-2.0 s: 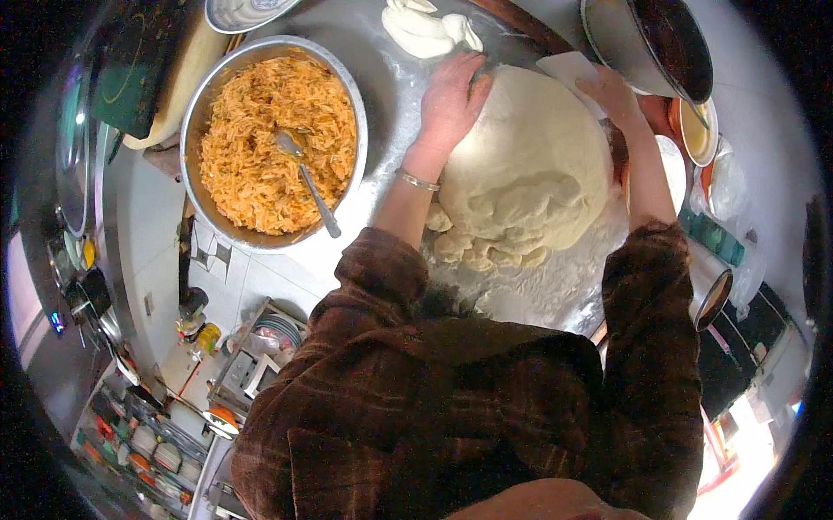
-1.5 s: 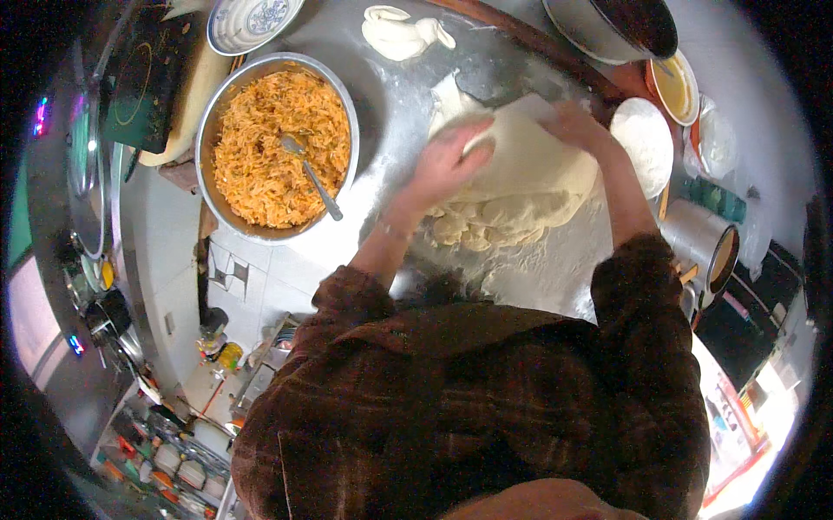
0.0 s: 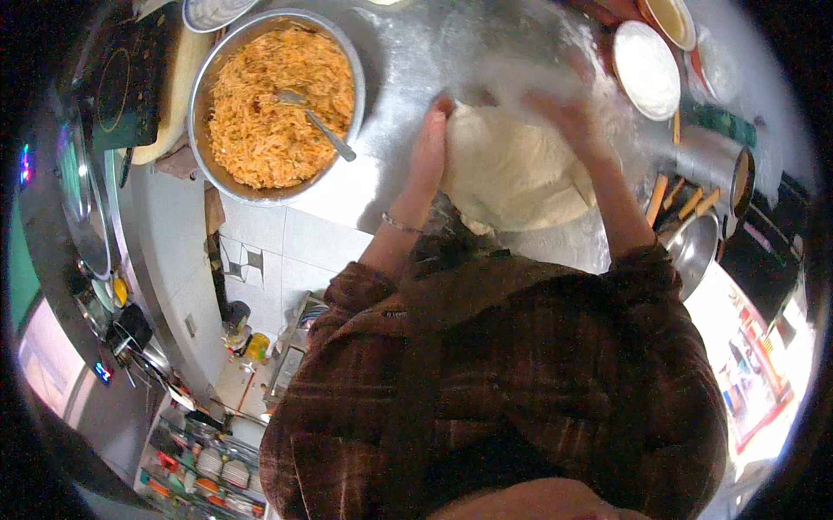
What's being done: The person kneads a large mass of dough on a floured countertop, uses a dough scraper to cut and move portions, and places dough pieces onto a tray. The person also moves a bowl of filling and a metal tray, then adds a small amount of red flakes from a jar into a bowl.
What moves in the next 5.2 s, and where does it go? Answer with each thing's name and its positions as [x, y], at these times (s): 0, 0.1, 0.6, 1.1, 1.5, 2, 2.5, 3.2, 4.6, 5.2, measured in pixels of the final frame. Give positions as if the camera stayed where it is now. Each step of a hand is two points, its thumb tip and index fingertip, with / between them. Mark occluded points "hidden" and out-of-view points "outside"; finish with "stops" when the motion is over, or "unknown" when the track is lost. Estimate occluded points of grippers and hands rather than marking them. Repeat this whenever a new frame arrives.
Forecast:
large mass of dough: [515, 169] [528, 165] [524, 171] [493, 167] [537, 183] [558, 193] [549, 186] [575, 205] stops
white plastic dough scraper: [518, 83] [617, 95] [655, 170] [563, 139] [612, 199] [630, 209] [622, 229] [627, 342] [556, 488] [515, 507]
left hand: [439, 116]/[446, 103] [450, 125]/[455, 115] [383, 160]/[378, 139] [404, 140]/[440, 128] [484, 129]/[468, 100] [562, 207]/[581, 183] [530, 230]/[548, 205] [596, 287]/[606, 278] [588, 468]/[582, 468] [545, 498]/[539, 494]
right hand: [533, 97]/[534, 84] [617, 104]/[619, 100] [659, 168]/[656, 164] [541, 153]/[534, 142] [596, 205]/[592, 198] [636, 219]/[630, 207] [631, 234]/[627, 223] [635, 352]/[628, 336] [555, 492]/[553, 485] [514, 509]/[513, 505]

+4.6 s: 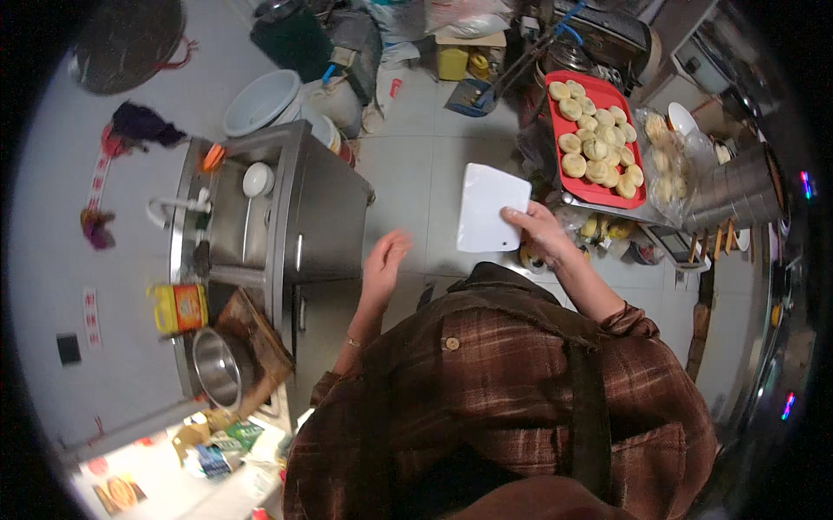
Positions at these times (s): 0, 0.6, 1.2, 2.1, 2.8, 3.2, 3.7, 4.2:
white plastic dough scraper: [492, 208] [504, 78] [536, 53] [547, 47] [529, 31] [536, 36] [534, 27] [522, 16]
left hand: [398, 244]/[402, 229] [405, 74]/[412, 76] [470, 6]/[478, 14] outside outside outside outside outside
right hand: [504, 209]/[498, 211] [514, 79]/[508, 84] [544, 54]/[544, 59] [548, 44]/[549, 55] [527, 24]/[529, 36] [532, 30]/[534, 41] [530, 23]/[532, 32] [520, 12]/[522, 20]

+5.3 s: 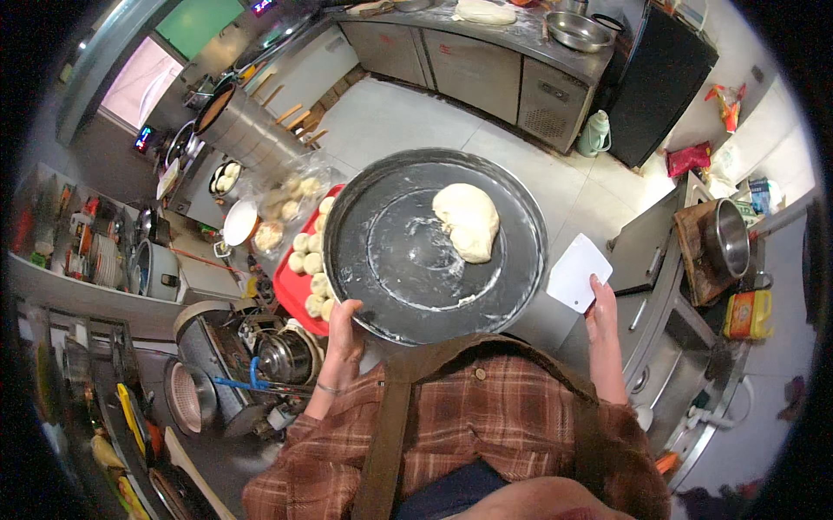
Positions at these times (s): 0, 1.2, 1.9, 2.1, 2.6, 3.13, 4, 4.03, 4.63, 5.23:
white plastic dough scraper: [579, 273] [589, 136] [578, 51] [580, 46] [582, 40] [603, 41] [583, 39] [585, 41] [603, 76] [603, 76]
large dark metal basin: [435, 247] [434, 77] [417, 28] [419, 19] [417, 41] [419, 43] [423, 38] [423, 37] [426, 33] [429, 22]
round lump of leftover dough: [467, 220] [436, 94] [419, 49] [422, 38] [419, 55] [422, 58] [425, 55] [425, 55] [427, 53] [431, 44]
small cut piece of dough: hidden hidden hidden hidden hidden hidden outside outside [562, 4] outside
left hand: [357, 303]/[362, 288] [398, 111]/[402, 111] [387, 50]/[389, 53] [390, 37]/[392, 40] [389, 62]/[387, 66] [384, 63]/[386, 66] unknown
right hand: [595, 274]/[589, 269] [577, 87]/[581, 89] [550, 6]/[557, 10] [551, 3]/[559, 7] [553, 2]/[558, 2] outside outside [560, 1]/outside [562, 3]/outside outside

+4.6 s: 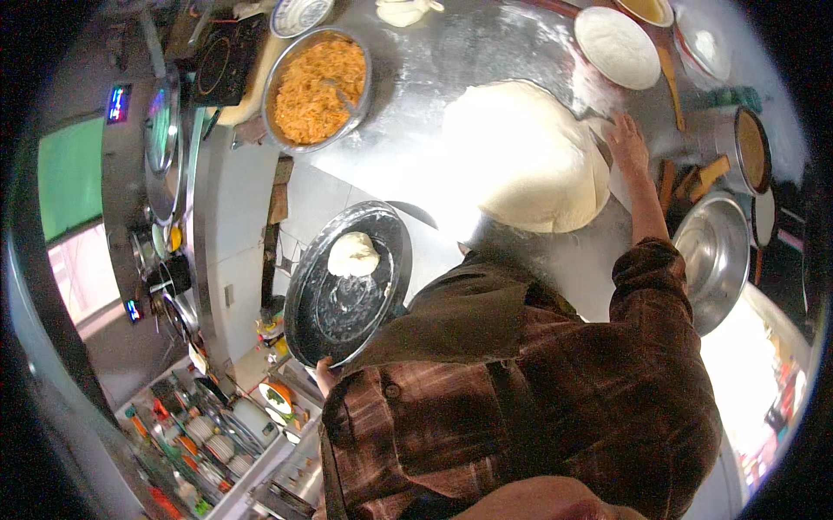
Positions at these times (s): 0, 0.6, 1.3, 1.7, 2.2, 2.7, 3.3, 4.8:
white plastic dough scraper: [621, 186] [621, 186] [621, 186] [621, 186] [621, 186] [621, 186] [621, 186] [517, 181]
large dark metal basin: [348, 285] [352, 292] [365, 311] [351, 310] [356, 307] [347, 328] [340, 348] [340, 377]
round lump of leftover dough: [353, 255] [355, 265] [362, 282] [346, 270] [361, 265] [365, 283] [383, 288] [391, 351]
small cut piece of dough: [600, 130] [632, 61] [404, 27] hidden hidden hidden hidden hidden
left hand: [326, 361]/[332, 358] [348, 361]/[352, 356] [377, 384]/[377, 377] [346, 391]/[346, 380] [334, 380]/[332, 365] [331, 397]/[319, 380] [330, 419]/[308, 394] [325, 438]/[298, 414]
right hand: [603, 133]/[612, 115] [648, 51]/[644, 36] [426, 56]/[414, 48] [583, 163]/[586, 148] [601, 236]/[607, 212] [584, 217]/[592, 199] [373, 285]/[367, 250] [511, 289]/[518, 259]

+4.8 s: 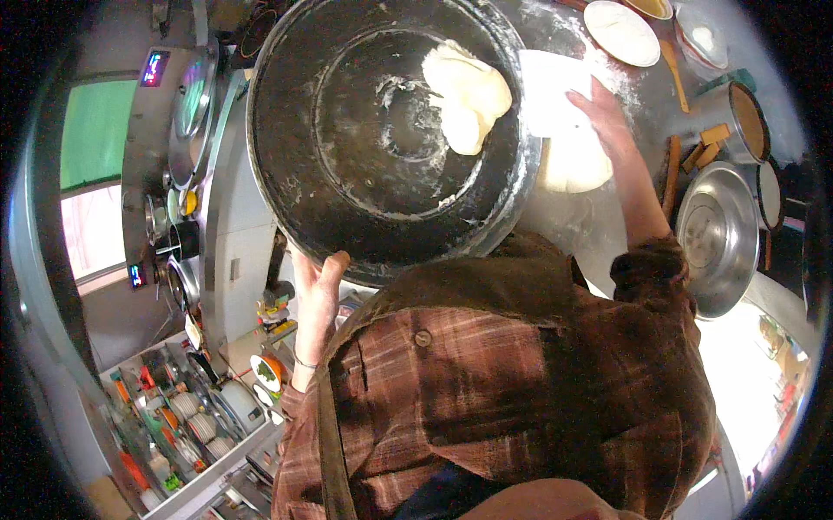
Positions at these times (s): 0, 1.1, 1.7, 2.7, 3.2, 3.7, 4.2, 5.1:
white plastic dough scraper: [556, 94] [463, 112] [686, 69] [521, 95] [495, 77] [471, 116] [573, 92] [609, 115]
large dark metal basin: [393, 134] [408, 111] [391, 132] [384, 149] [384, 140] [386, 145] [371, 152] [367, 182]
round lump of leftover dough: [466, 95] [448, 145] [635, 67] hidden hidden [553, 120] stops
left hand: [338, 253]/[310, 214] [354, 236]/[323, 184] [338, 236]/[321, 207] [349, 257]/[326, 230] [352, 260]/[329, 226] [363, 258]/[337, 222] [352, 275]/[330, 249] [343, 285]/[324, 261]
right hand: [573, 96]/[573, 81] [470, 118]/[456, 100] [663, 77]/[657, 57] [527, 91]/[530, 84] [493, 72]/[492, 60] [468, 112]/[462, 101] [570, 101]/[570, 86] [619, 140]/[614, 127]

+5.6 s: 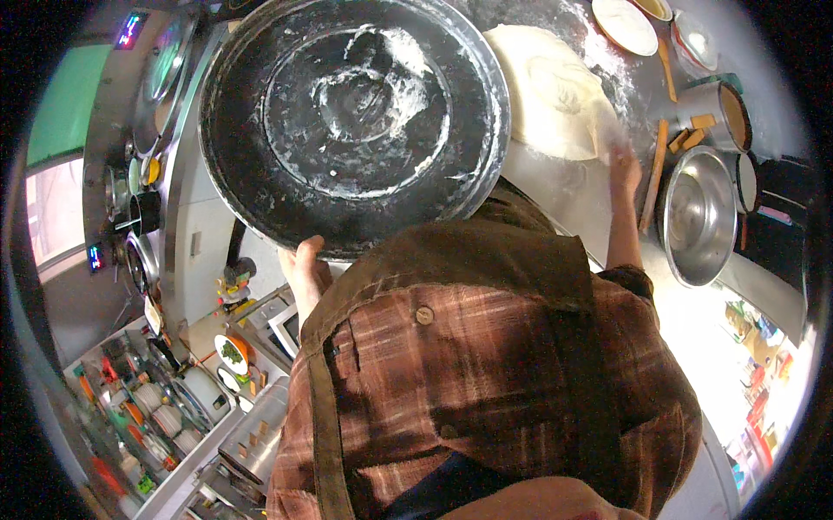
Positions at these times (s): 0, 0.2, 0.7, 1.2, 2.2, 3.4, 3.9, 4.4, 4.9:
white plastic dough scraper: [609, 130] [619, 110] [480, 119] [471, 75] [519, 68] [473, 128] [485, 123] [490, 66] [468, 28]
large dark metal basin: [354, 120] [352, 118] [347, 113] [350, 103] [350, 103] [351, 113] [349, 109] [364, 91] [363, 99]
left hand: [316, 240]/[299, 216] [314, 239]/[298, 209] [321, 252]/[296, 218] [323, 270]/[299, 224] [309, 269]/[302, 238] [315, 247]/[294, 204] [320, 242]/[300, 204] [323, 247]/[315, 219] [330, 251]/[315, 210]
right hand: [615, 141]/[622, 134] [625, 114]/[627, 107] [490, 114]/[491, 100] [488, 77]/[490, 62] [535, 72]/[544, 58] [482, 124]/[489, 107] [500, 126]/[494, 108] [504, 66]/[507, 59] [483, 27]/[481, 18]

